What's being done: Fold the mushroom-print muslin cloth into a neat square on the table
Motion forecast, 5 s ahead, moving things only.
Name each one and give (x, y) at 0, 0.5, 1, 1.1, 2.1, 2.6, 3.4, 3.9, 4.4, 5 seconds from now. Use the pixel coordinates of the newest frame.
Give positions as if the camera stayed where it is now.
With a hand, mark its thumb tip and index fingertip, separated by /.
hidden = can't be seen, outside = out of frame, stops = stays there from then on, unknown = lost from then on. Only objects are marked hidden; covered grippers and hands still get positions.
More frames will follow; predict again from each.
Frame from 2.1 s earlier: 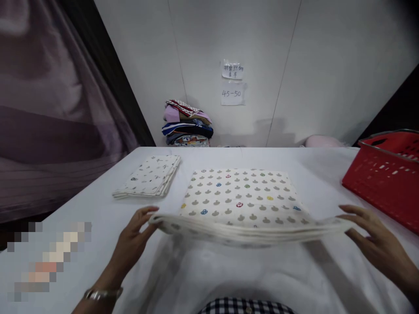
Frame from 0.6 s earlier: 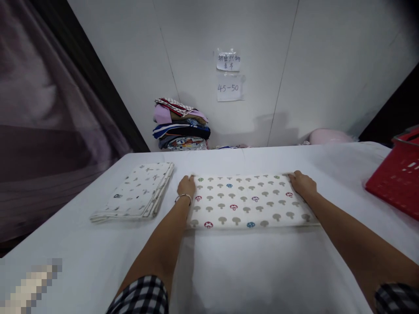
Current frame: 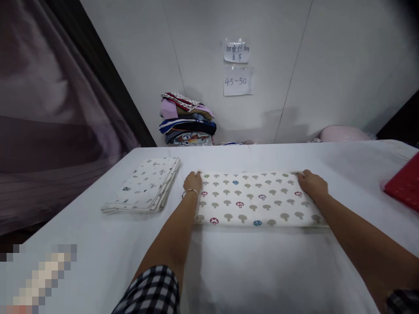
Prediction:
mushroom-print muslin cloth: (254, 200) (256, 200) (255, 197) (255, 198) (269, 267) (257, 245) (256, 201) (252, 199) stops
left hand: (198, 174)/(197, 177) (197, 173)/(196, 177) (194, 171)/(195, 177) (192, 171)/(193, 177) outside/(156, 308) (168, 266)/(169, 264) (194, 172)/(194, 178) (197, 173)/(196, 176) (197, 175)/(194, 175) (214, 180)/(212, 173)
right hand: (299, 174)/(303, 177) (300, 174)/(304, 177) (307, 171)/(306, 172) (313, 171)/(311, 172) outside (398, 297)/(373, 272) (314, 177)/(311, 178) (302, 172)/(302, 174) (301, 173)/(303, 172) (278, 184)/(277, 177)

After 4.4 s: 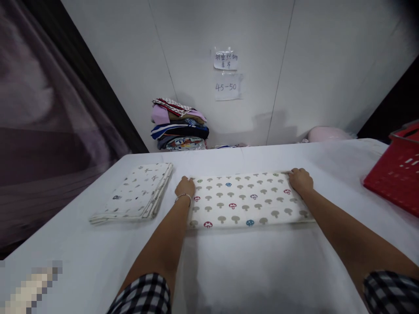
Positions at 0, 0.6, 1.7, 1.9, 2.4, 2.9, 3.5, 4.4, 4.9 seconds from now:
mushroom-print muslin cloth: (245, 201) (246, 199) (254, 204) (256, 203) (279, 211) (290, 218) (297, 231) (289, 223) (290, 220)
left hand: (191, 179)/(188, 179) (208, 183)/(205, 176) (197, 212)/(190, 206) (205, 203)/(201, 197) (246, 250)/(242, 251) (259, 263)/(253, 263) (253, 262)/(256, 265) (261, 216)/(256, 214) (257, 217)/(254, 216)
right hand: (291, 172)/(292, 171) (270, 184)/(269, 177) (296, 175)/(308, 167) (291, 191)/(304, 184) (298, 188)/(310, 179) (327, 242)/(327, 224) (269, 293)/(262, 271) (270, 281)/(261, 273) (269, 287)/(260, 281)

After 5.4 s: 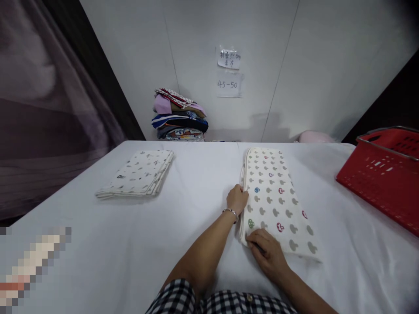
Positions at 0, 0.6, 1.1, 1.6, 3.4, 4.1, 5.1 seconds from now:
mushroom-print muslin cloth: (272, 199) (272, 198) (272, 198) (272, 199) (285, 196) (294, 217) (284, 211)
left hand: (244, 193)/(243, 194) (245, 185)/(243, 185) (244, 182)/(243, 179) (244, 182)/(240, 180) (235, 174)/(226, 173) (221, 196)/(210, 189) (229, 172)/(224, 171)
right hand: (252, 244)/(246, 243) (253, 244)/(246, 242) (253, 243)/(246, 243) (262, 241)/(255, 240) (330, 218)/(342, 210) (344, 225)/(346, 210) (267, 179)/(267, 179)

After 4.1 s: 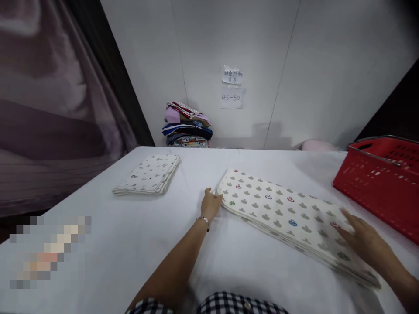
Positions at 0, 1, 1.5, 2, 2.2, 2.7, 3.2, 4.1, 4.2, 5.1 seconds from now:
mushroom-print muslin cloth: (288, 216) (281, 212) (279, 212) (288, 208) (288, 210) (288, 211) (288, 212) (288, 212) (288, 212) (279, 207)
left hand: (221, 195)/(212, 189) (229, 175)/(225, 174) (228, 174)/(227, 173) (226, 183)/(225, 176) (226, 182)/(225, 176) (222, 189)/(217, 186) (221, 200)/(224, 200) (222, 194)/(216, 191) (222, 193)/(216, 190) (216, 186)/(211, 183)
right hand: (337, 225)/(339, 212) (264, 182)/(265, 182) (266, 178)/(267, 182) (248, 199)/(245, 190) (242, 214)/(236, 201) (241, 215)/(237, 204) (233, 205)/(233, 205) (239, 211)/(233, 206) (244, 214)/(237, 208) (239, 216)/(231, 207)

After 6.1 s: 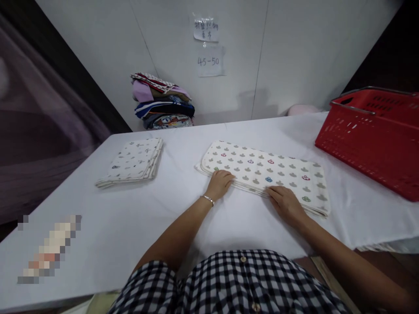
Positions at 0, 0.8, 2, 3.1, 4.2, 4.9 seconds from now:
mushroom-print muslin cloth: (266, 174) (266, 173) (265, 174) (264, 174) (257, 170) (258, 170)
right hand: (271, 197)/(265, 191) (264, 190)/(254, 185) (256, 188)/(254, 191) (259, 192)/(255, 191) (291, 200)/(286, 200) (284, 199)/(281, 199)

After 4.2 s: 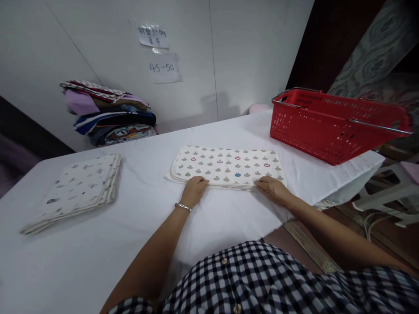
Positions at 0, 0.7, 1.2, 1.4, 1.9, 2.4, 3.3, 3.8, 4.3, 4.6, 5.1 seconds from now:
right hand: (258, 186)/(255, 187) (253, 187)/(251, 188) (254, 186)/(252, 189) (255, 185)/(253, 190) (259, 190)/(254, 189) (283, 192)/(275, 189) (282, 192)/(281, 186) (284, 190)/(282, 188) (284, 191)/(280, 187) (284, 192)/(281, 185) (286, 178)/(286, 174)

